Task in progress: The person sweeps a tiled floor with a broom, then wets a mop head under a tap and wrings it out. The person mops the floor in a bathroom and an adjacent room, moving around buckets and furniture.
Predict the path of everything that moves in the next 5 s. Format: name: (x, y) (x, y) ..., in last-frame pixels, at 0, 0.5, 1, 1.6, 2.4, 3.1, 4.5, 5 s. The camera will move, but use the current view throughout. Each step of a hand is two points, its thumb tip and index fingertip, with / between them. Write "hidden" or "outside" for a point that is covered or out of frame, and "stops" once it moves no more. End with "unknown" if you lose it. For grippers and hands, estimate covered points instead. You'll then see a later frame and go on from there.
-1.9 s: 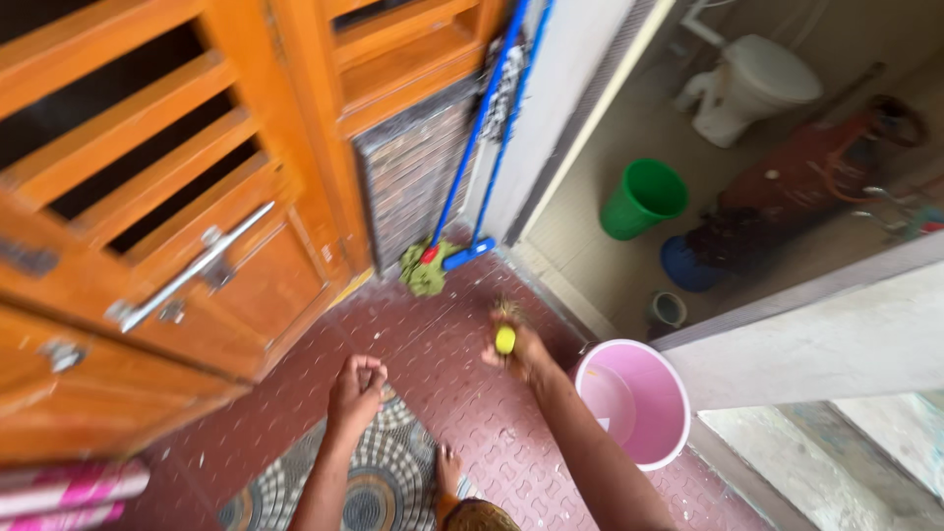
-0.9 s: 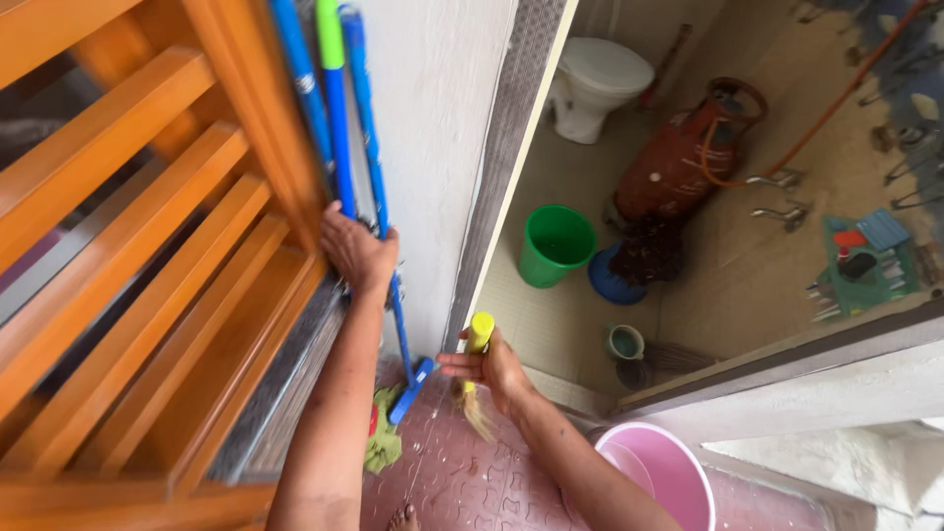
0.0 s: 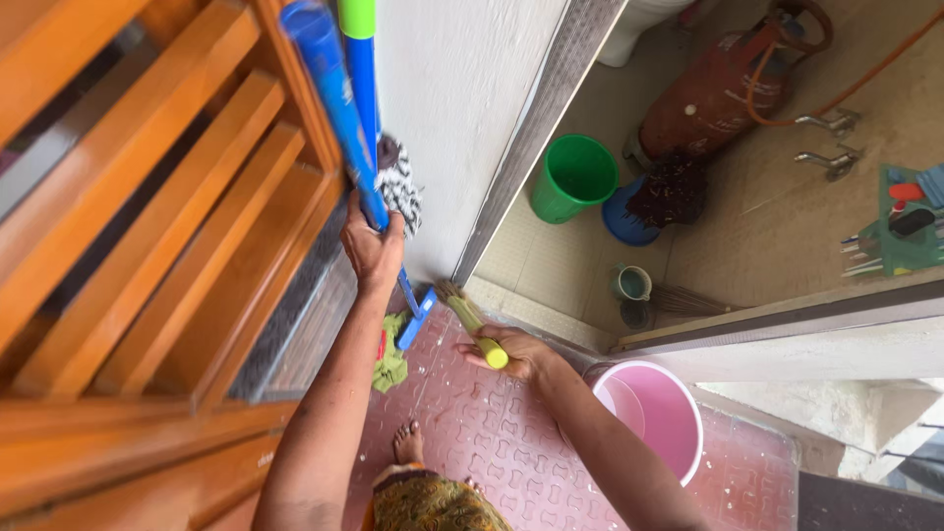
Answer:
yellow-handled grass broom: (469, 319) (462, 448) (420, 396) (453, 371) (506, 394) (462, 368) (516, 344) (577, 351)
blue floor squeegee: (383, 229) (299, 421) (205, 511) (344, 395) (402, 235) (458, 233) (588, 234) (588, 234)
green cloth mop with blue handle: (369, 199) (289, 309) (222, 360) (354, 300) (392, 237) (425, 151) stops
left hand: (391, 213)/(378, 200) (292, 331)/(281, 320) (217, 406)/(209, 388) (364, 326)/(359, 312) (408, 179)/(376, 152) (459, 231)/(451, 217) (474, 341)/(483, 330) (478, 356)/(479, 345)
right hand: (482, 330)/(473, 332) (536, 483)/(510, 449) (428, 439)/(427, 435) (478, 400)/(467, 405) (480, 387)/(476, 390) (472, 412)/(469, 410) (543, 380)/(536, 367) (598, 328)/(600, 335)

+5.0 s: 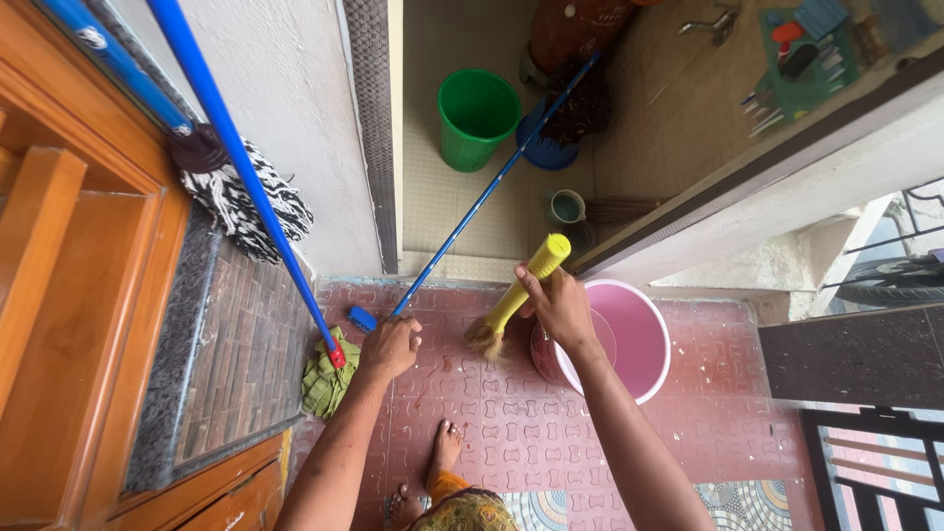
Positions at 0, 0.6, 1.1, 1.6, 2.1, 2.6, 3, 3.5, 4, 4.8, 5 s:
yellow-handled grass broom: (509, 304) (493, 272) (495, 259) (529, 266) (491, 295) (417, 293) (426, 283) (430, 281) (431, 344) (540, 476) outside
blue floor squeegee: (490, 189) (490, 189) (490, 189) (537, 157) (513, 126) (301, 131) (285, 178) (288, 201) (320, 300) stops
left hand: (416, 341)/(415, 328) (440, 287)/(439, 273) (456, 268)/(434, 241) (476, 271)/(465, 270) (490, 202)/(486, 147) (321, 143)/(314, 142) (274, 165)/(265, 175) (268, 181)/(223, 162) (423, 253)/(430, 241) (575, 443)/(584, 432) (575, 493)/(585, 483)
right hand: (522, 274)/(529, 279) (489, 221)/(508, 216) (491, 207)/(503, 199) (531, 207)/(552, 203) (466, 243)/(477, 238) (386, 257)/(392, 232) (405, 261)/(428, 255) (431, 262)/(438, 250) (437, 345)/(427, 334) outside outside

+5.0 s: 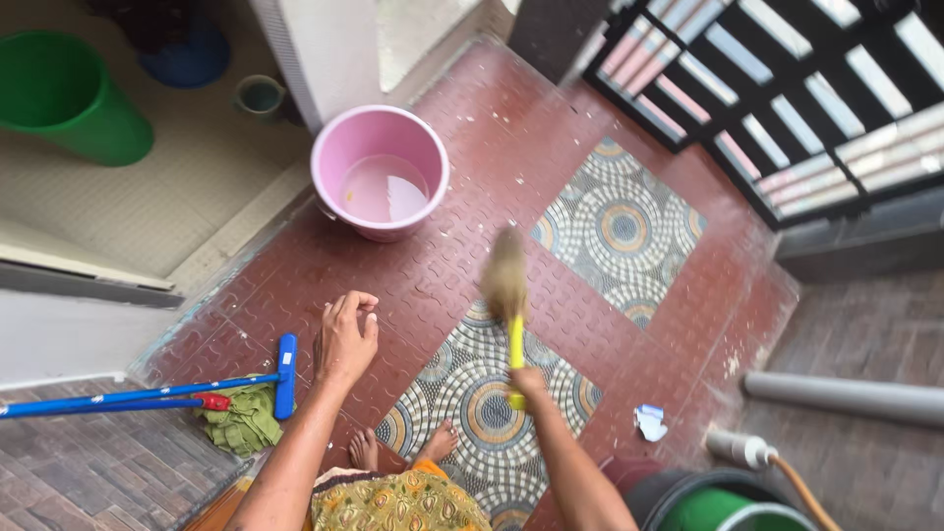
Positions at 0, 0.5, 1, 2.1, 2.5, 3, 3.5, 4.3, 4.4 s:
yellow-handled grass broom: (513, 317) (514, 371) (441, 401) (597, 335) (491, 271) (550, 275) (674, 398) (500, 460) (500, 412)
left hand: (372, 318)/(370, 303) (473, 326)/(475, 309) (538, 352)/(541, 337) (501, 296)/(505, 285) (498, 254)/(502, 244) (587, 277)/(592, 267) (670, 348)/(676, 342) (625, 318)/(634, 323) (616, 317)/(624, 323)
right hand: (494, 372)/(502, 373) (530, 441)/(530, 443) (483, 484)/(484, 474) (543, 384)/(577, 375) (490, 355)/(501, 343) (515, 378)/(530, 367) (604, 452)/(616, 445) (459, 423)/(458, 444) (476, 375)/(475, 392)

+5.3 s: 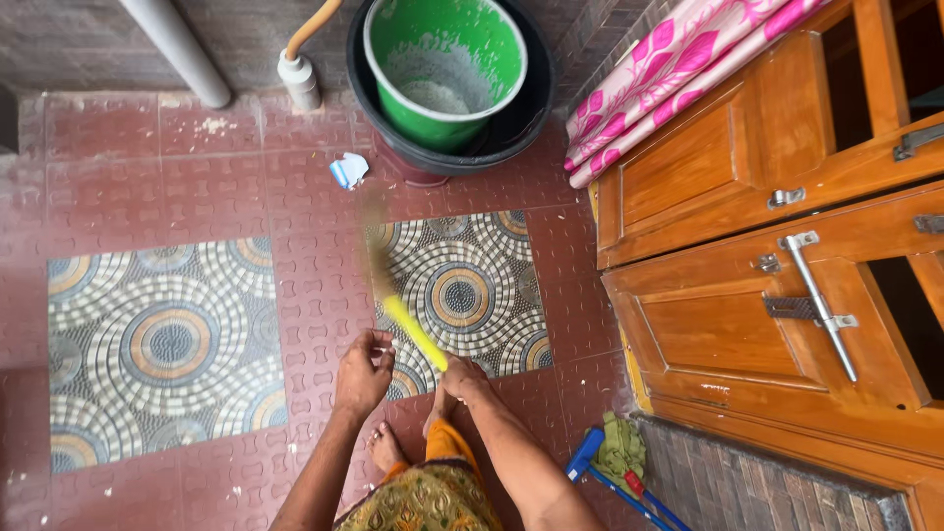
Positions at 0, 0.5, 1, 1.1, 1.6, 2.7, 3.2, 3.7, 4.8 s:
yellow-handled grass broom: (392, 299) (529, 288) (553, 261) (577, 284) (569, 247) (516, 199) (476, 200) (430, 215) (320, 215)
green bucket with white rim: (443, 66) (443, 66) (443, 66) (443, 66) (443, 66) (443, 66) (443, 66) (397, 114) (199, 111)
black plastic basin: (448, 91) (448, 91) (448, 91) (448, 91) (448, 91) (448, 91) (448, 91) (393, 147) (248, 157)
maroon plastic stool: (413, 171) (413, 171) (413, 171) (413, 171) (413, 171) (413, 171) (407, 166) (378, 180) (262, 215)
left hand: (390, 352)/(386, 342) (412, 318)/(410, 310) (462, 273)/(461, 267) (466, 272)/(465, 265) (469, 272)/(469, 265) (417, 216)/(414, 212) (398, 166)/(403, 170) (380, 180)/(381, 182) (262, 214)/(266, 213)
right hand: (445, 373)/(449, 357) (528, 350)/(535, 346) (575, 341)/(584, 325) (564, 334)/(565, 337) (556, 309)/(560, 304) (497, 255)/(515, 242) (452, 254)/(469, 243) (418, 256)/(435, 243) (314, 236)/(317, 230)

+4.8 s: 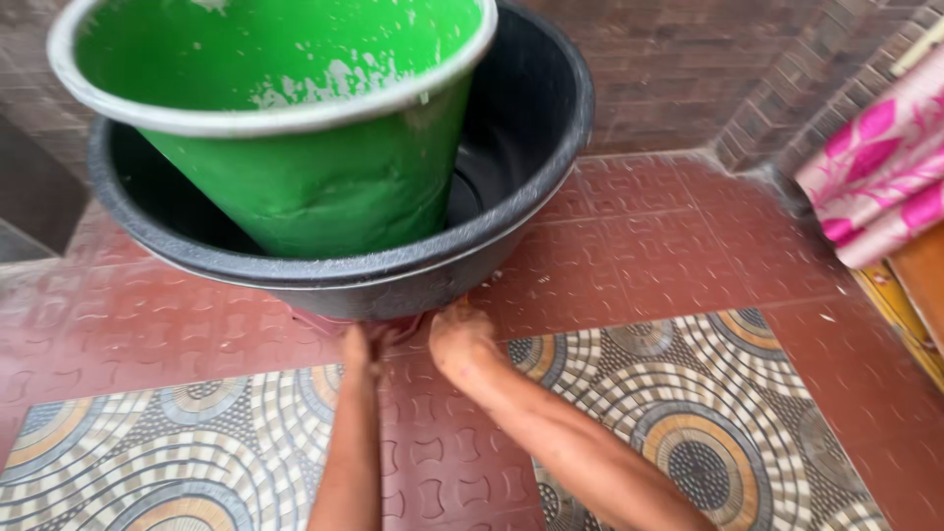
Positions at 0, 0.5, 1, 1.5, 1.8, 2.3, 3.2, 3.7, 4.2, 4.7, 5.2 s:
yellow-handled grass broom: (460, 301) (502, 277) (555, 236) (745, 263) (650, 273) (707, 298) (802, 414) outside outside (775, 322) outside
green bucket with white rim: (288, 111) (281, 129) (270, 83) stops
black plastic basin: (354, 199) (341, 209) (353, 149) stops
maroon plastic stool: (354, 324) (355, 330) (390, 308) stops
left hand: (357, 315)/(363, 315) (450, 291)/(449, 291) (406, 281)/(428, 272) (573, 306)/(577, 302) (652, 323)/(657, 321) (733, 349)/(737, 343) outside outside (906, 283)/(874, 298) (901, 306)/(871, 314) outside
right hand: (450, 338)/(451, 329) (525, 317)/(528, 283) (624, 317)/(633, 287) (782, 376)/(785, 385) (817, 432)/(804, 388) (803, 492)/(800, 487) outside outside outside outside outside

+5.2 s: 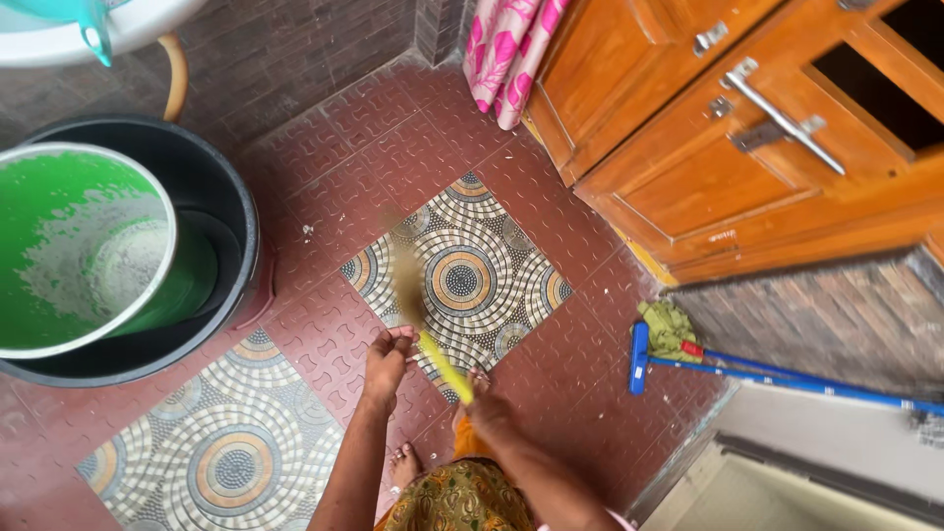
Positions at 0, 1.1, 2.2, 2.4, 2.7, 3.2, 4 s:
yellow-handled grass broom: (419, 327) (453, 317) (310, 405) (215, 459) (264, 479) (71, 508) outside
left hand: (406, 336)/(410, 332) (429, 367)/(432, 363) (220, 475)/(227, 468) (176, 519)/(184, 508) outside outside outside
right hand: (459, 398)/(465, 379) (501, 435)/(514, 401) (359, 460)/(359, 441) (285, 505)/(290, 480) outside/(334, 508) outside/(215, 524) (143, 423)/(110, 407)

